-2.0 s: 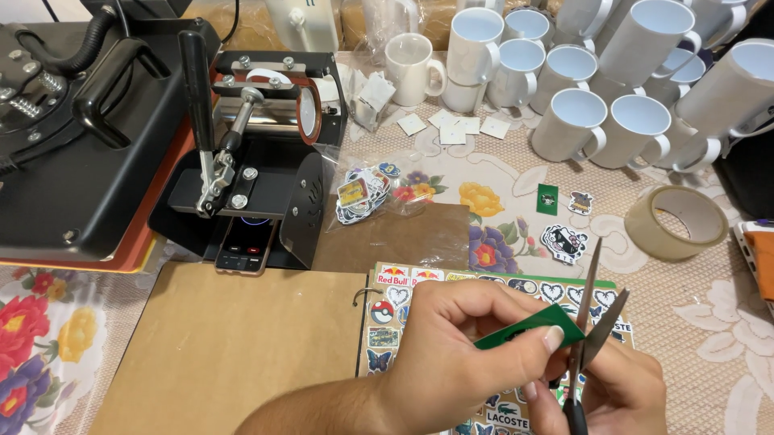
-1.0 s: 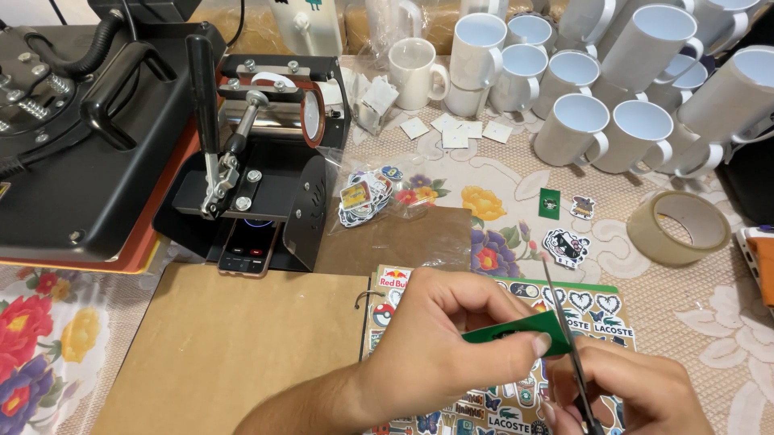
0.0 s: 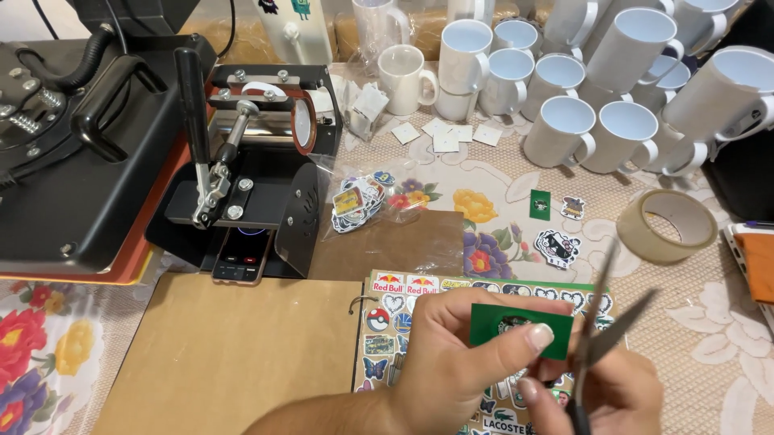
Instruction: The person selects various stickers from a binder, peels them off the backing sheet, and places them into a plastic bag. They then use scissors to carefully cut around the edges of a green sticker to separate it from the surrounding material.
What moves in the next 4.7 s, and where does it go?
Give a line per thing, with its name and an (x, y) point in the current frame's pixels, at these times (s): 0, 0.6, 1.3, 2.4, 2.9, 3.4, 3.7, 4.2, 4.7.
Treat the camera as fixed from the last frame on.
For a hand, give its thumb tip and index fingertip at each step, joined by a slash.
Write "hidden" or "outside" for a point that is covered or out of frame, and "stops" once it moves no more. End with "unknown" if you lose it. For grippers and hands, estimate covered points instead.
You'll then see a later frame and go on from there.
green rectangular sticker: (520, 330) (528, 339) (518, 332) (522, 335) (524, 334) (527, 335) (523, 332) (514, 318) (508, 304)
black-handled scissors: (582, 360) (573, 360) (602, 348) (579, 358) (576, 359) (577, 357) (575, 357) (570, 359) (561, 360)
left hand: (543, 333)/(560, 311) (550, 342)/(557, 325) (538, 334)/(548, 314) (551, 344)/(564, 323) (550, 343)/(561, 322) (552, 343)/(562, 323) (551, 343)/(561, 322) (540, 330)/(544, 323) (533, 321)/(525, 321)
right hand: (523, 379)/(542, 344) (521, 380)/(532, 340) (541, 365)/(563, 348) (527, 379)/(544, 383) (527, 376)/(543, 380) (529, 372)/(538, 374) (527, 369)/(531, 327) (529, 375)/(534, 374) (523, 379)/(545, 395)

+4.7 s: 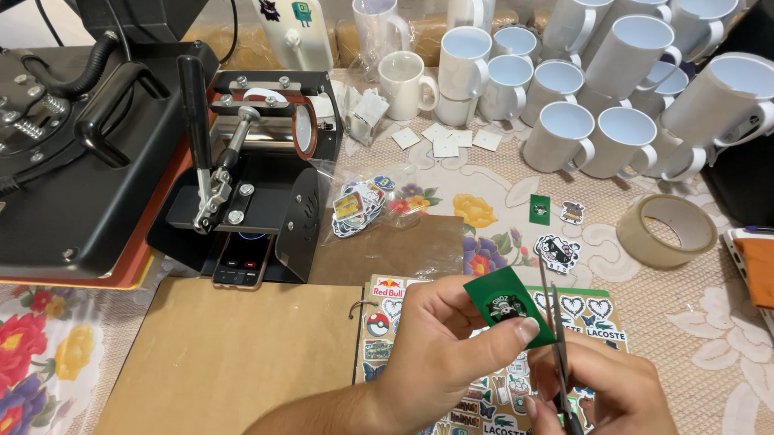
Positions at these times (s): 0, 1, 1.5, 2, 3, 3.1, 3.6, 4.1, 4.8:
green rectangular sticker: (508, 309) (518, 323) (524, 333) (520, 330) (533, 420) (524, 419) (501, 404) (475, 387) (529, 341)
black-handled scissors: (561, 365) (563, 363) (567, 355) (566, 356) (574, 377) (578, 374) (685, 319) (614, 308) (568, 368)
left hand: (533, 326)/(524, 326) (542, 332)/(548, 349) (545, 337)/(554, 326) (542, 332)/(551, 319) outside/(531, 427) outside/(523, 428) outside (514, 422)/(502, 400) (553, 346)/(556, 344)
right hand: (523, 384)/(545, 401) (515, 387)/(536, 398) (521, 382)/(544, 327) (521, 386)/(549, 316) (593, 432)/(548, 352) (606, 434)/(543, 341) (622, 372)/(631, 331) (674, 298)/(628, 282) (515, 388)/(531, 338)

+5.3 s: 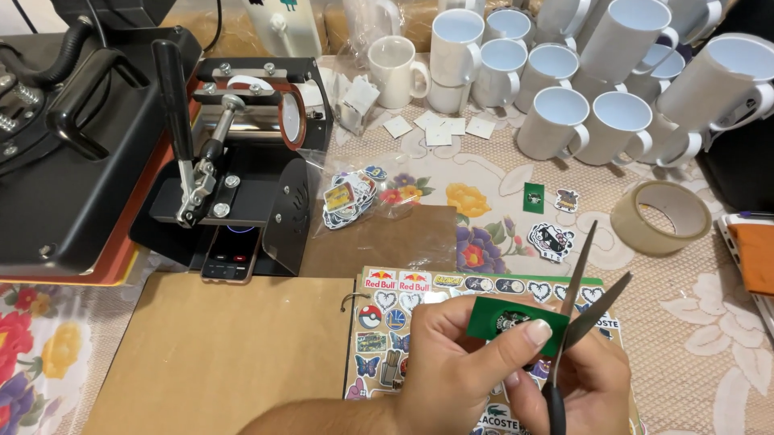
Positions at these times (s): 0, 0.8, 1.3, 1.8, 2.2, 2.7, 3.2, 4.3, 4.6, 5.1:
green rectangular sticker: (516, 325) (518, 325) (511, 321) (508, 317) (509, 318) (501, 309) (497, 302) (494, 288) (521, 306) (526, 323)
black-handled scissors: (560, 346) (561, 347) (557, 347) (555, 346) (555, 347) (548, 347) (545, 347) (536, 349) (605, 333) (560, 352)
left hand: (538, 328)/(543, 310) (540, 331)/(551, 314) (537, 329)/(536, 334) (535, 327)/(530, 340) (538, 327)/(529, 343) (531, 322)/(526, 331) (525, 316)/(518, 327) (513, 307)/(514, 294) (539, 326)/(539, 316) (520, 310)/(517, 321)
right hand: (504, 365)/(521, 312) (507, 363)/(517, 312) (508, 363)/(515, 332) (505, 364)/(515, 348) (506, 361)/(512, 336) (507, 365)/(511, 348) (504, 368)/(518, 362) (497, 371)/(518, 379) (543, 362)/(571, 359) (502, 381)/(514, 335)

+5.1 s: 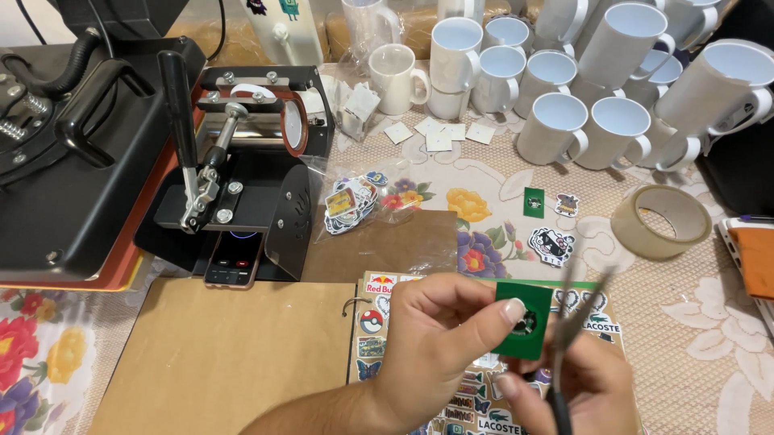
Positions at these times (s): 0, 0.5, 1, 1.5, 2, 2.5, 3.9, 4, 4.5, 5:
green rectangular sticker: (521, 320) (529, 347) (522, 343) (508, 333) (520, 339) (528, 343) (516, 345) (511, 346) (541, 348) (538, 332)
black-handled scissors: (558, 350) (560, 347) (572, 340) (560, 331) (555, 342) (556, 339) (556, 346) (556, 349) (627, 329) (639, 333)
left hand: (515, 308)/(513, 319) (527, 332)/(521, 337) (523, 327)/(503, 337) (507, 317)/(492, 323) (519, 322)/(503, 327) (525, 326)/(515, 332) (516, 327)/(499, 335) (515, 326)/(498, 332) (539, 343)/(520, 353) (557, 344)/(554, 321)
right hand: (500, 380)/(511, 334) (501, 365)/(500, 312) (504, 382)/(503, 301) (506, 375)/(535, 352) (523, 415)/(503, 300) (513, 415)/(502, 304) (500, 414)/(506, 315) (502, 417)/(530, 378) (554, 361)/(585, 357) (556, 346)/(595, 355)

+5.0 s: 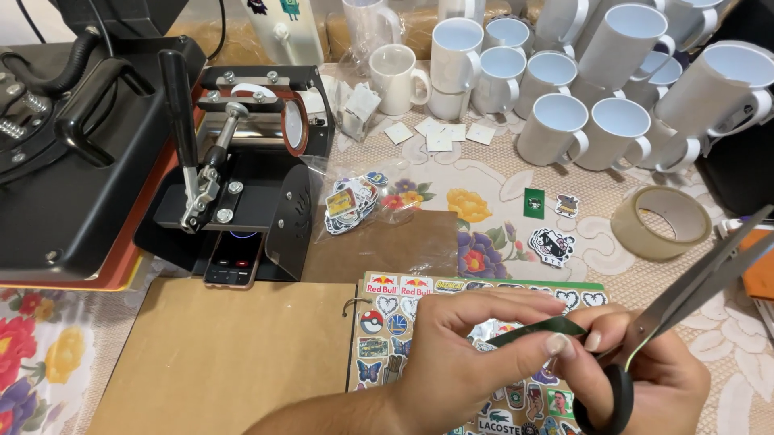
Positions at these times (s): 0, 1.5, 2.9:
green rectangular sticker: (538, 331) (523, 327) (502, 321)
black-handled scissors: (639, 332) (548, 338) (554, 354)
left hand: (557, 343)/(554, 320) (525, 319)/(520, 325) (513, 327)/(499, 322)
right hand: (556, 346)/(595, 355) (498, 355)/(498, 317) (531, 389)/(549, 395)

